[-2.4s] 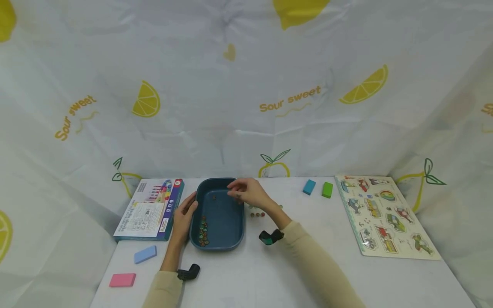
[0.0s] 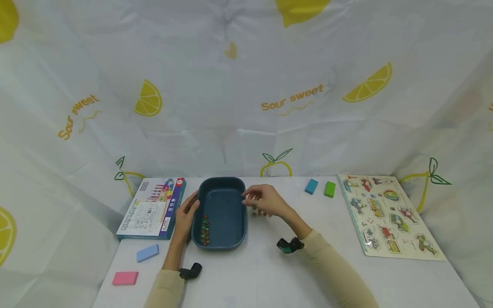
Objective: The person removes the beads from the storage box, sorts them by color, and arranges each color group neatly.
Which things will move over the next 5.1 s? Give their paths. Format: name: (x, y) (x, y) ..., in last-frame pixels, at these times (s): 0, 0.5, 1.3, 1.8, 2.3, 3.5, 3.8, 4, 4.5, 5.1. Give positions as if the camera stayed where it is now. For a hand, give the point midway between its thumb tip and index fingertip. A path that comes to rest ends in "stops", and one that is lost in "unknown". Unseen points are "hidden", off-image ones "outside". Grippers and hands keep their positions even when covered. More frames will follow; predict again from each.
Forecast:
red glass bead: hidden (205, 216) (208, 211) (262, 201) (276, 214) stops
green glass bead: hidden hidden hidden hidden hidden (209, 224) (209, 224) (209, 224) (216, 205) (286, 204)
right hand: (248, 201) (212, 213) (213, 212) (266, 203) (282, 216) (212, 221) (212, 224) (212, 225) (221, 208) (291, 205)

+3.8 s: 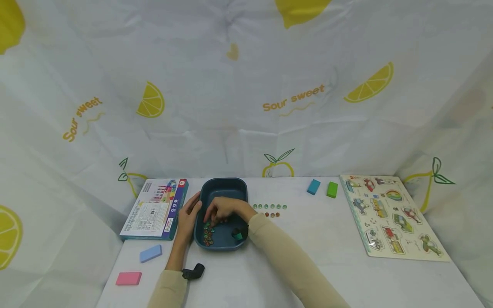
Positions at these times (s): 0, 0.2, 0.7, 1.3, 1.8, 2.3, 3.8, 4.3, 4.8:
green glass bead: (211, 224) (211, 224) (218, 206) (288, 205) (291, 206) hidden (290, 207) stops
green glass bead: hidden hidden hidden hidden hidden hidden (211, 229) (225, 206) (293, 205)
right hand: (215, 225) (214, 226) (223, 208) (293, 206) (296, 206) (237, 200) (216, 230) (229, 207) (296, 204)

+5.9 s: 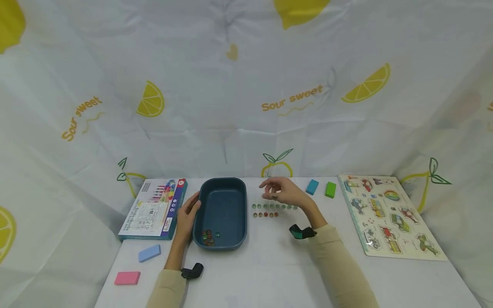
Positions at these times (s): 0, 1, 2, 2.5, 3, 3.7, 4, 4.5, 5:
red glass bead: hidden (209, 232) (208, 221) (257, 206) (283, 215) stops
right hand: (267, 195) (214, 233) (213, 222) (262, 208) (287, 218) (283, 211) (244, 206) (212, 230) (213, 234)

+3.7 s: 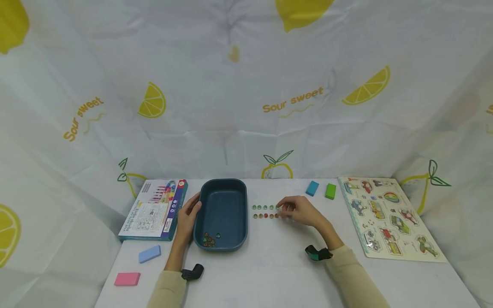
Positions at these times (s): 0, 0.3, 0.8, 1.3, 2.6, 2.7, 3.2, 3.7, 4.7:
red glass bead: hidden hidden hidden (209, 236) (291, 215) stops
right hand: (283, 212) (244, 207) (212, 231) (214, 235) (296, 219) (296, 219) (274, 206) (220, 223) (222, 237)

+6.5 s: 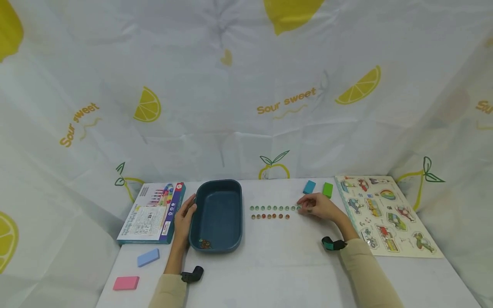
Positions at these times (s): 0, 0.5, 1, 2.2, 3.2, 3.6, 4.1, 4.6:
green glass bead: hidden hidden hidden (204, 229) (304, 206) stops
right hand: (306, 209) (285, 196) (220, 203) (210, 230) (310, 207) (312, 210) (291, 193) (221, 208)

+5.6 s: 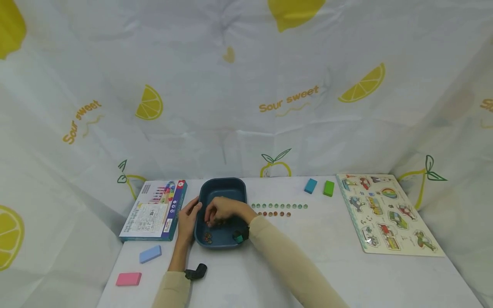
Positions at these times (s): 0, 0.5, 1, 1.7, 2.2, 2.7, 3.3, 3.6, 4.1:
red glass bead: (209, 224) (257, 203) (294, 214) (295, 214) (295, 215) (295, 215) (295, 215) (295, 215) hidden
red glass bead: hidden hidden hidden hidden hidden hidden (206, 238) (206, 238) (233, 208)
right hand: (213, 225) (262, 204) (302, 216) (300, 214) (232, 208) (210, 233) (211, 239) (210, 239) (237, 210)

